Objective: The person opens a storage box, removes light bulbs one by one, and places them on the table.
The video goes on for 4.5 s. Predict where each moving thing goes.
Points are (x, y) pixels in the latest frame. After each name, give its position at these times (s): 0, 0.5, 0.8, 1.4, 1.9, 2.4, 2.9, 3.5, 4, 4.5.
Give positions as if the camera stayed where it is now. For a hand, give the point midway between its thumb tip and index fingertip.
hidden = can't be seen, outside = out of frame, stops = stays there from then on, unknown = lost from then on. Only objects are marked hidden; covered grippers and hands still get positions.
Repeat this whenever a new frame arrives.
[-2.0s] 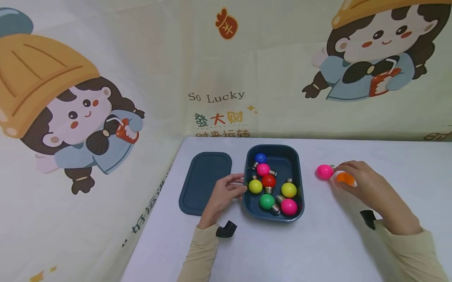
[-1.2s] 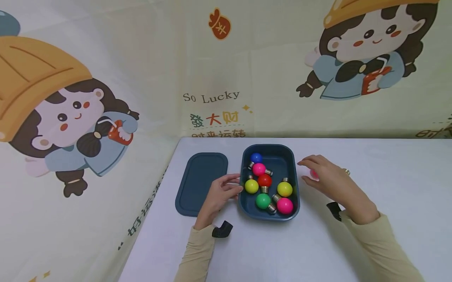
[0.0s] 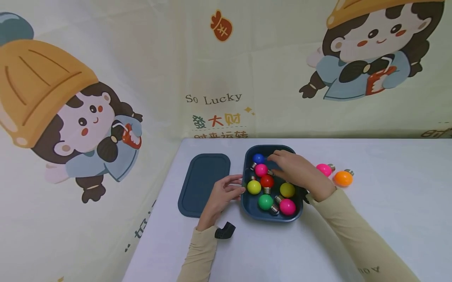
pink light bulb: (261, 170) (261, 170) (260, 172) (263, 172) (263, 172) (274, 167) (296, 165) (320, 172) (318, 185) (317, 190)
right hand: (271, 168) (261, 172) (258, 174) (261, 175) (261, 174) (272, 171) (297, 170) (320, 177) (317, 190) (319, 194)

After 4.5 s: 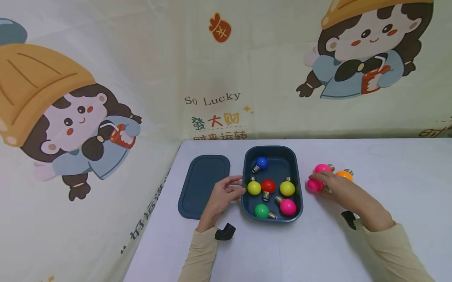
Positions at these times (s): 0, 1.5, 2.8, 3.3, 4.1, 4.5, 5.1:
pink light bulb: (315, 185) (322, 203) stops
yellow light bulb: (287, 188) (287, 188) (287, 186) (284, 183) (285, 174) (296, 173) (311, 179)
right hand: (317, 191) (305, 181) (287, 189) (283, 188) (285, 178) (296, 179) (311, 183)

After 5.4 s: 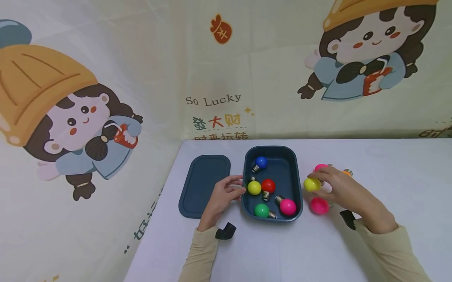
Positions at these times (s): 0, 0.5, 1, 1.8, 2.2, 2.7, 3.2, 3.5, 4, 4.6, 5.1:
right hand: (313, 189) (314, 192) (314, 191) (307, 186) (299, 182) (284, 183) (272, 183) (269, 185) (265, 186) stops

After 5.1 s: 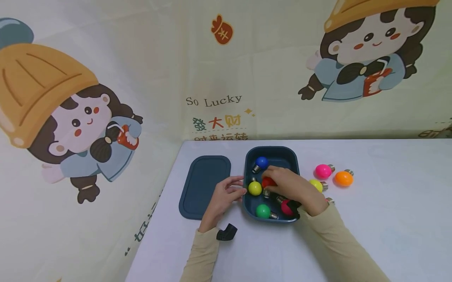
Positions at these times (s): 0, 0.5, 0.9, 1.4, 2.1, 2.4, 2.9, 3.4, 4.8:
red light bulb: (268, 183) (273, 181) (282, 177) (298, 174) (318, 175) (324, 177) (332, 182) (337, 184) (335, 187)
right hand: (265, 187) (270, 185) (279, 181) (295, 179) (316, 181) (322, 183) (328, 188) (332, 190) (328, 188)

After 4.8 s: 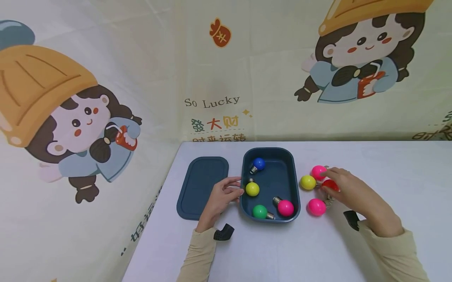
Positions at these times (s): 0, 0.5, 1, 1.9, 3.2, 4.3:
pink light bulb: (285, 208) (285, 208) (285, 208) (285, 208) (283, 203) (297, 192)
right hand: (323, 187) (312, 189) (297, 192) (281, 204) (277, 210) (291, 199)

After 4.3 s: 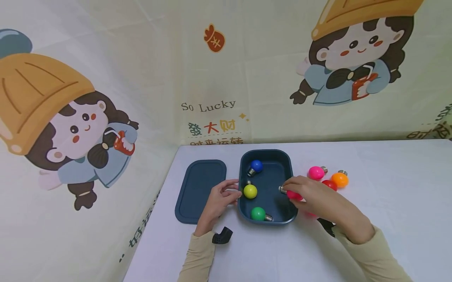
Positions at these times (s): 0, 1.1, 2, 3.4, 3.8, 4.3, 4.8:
pink light bulb: (294, 194) (326, 190) (347, 193) (352, 197) (350, 200) stops
right hand: (289, 201) (320, 196) (339, 201) (345, 202) (342, 195) (328, 190) (314, 196)

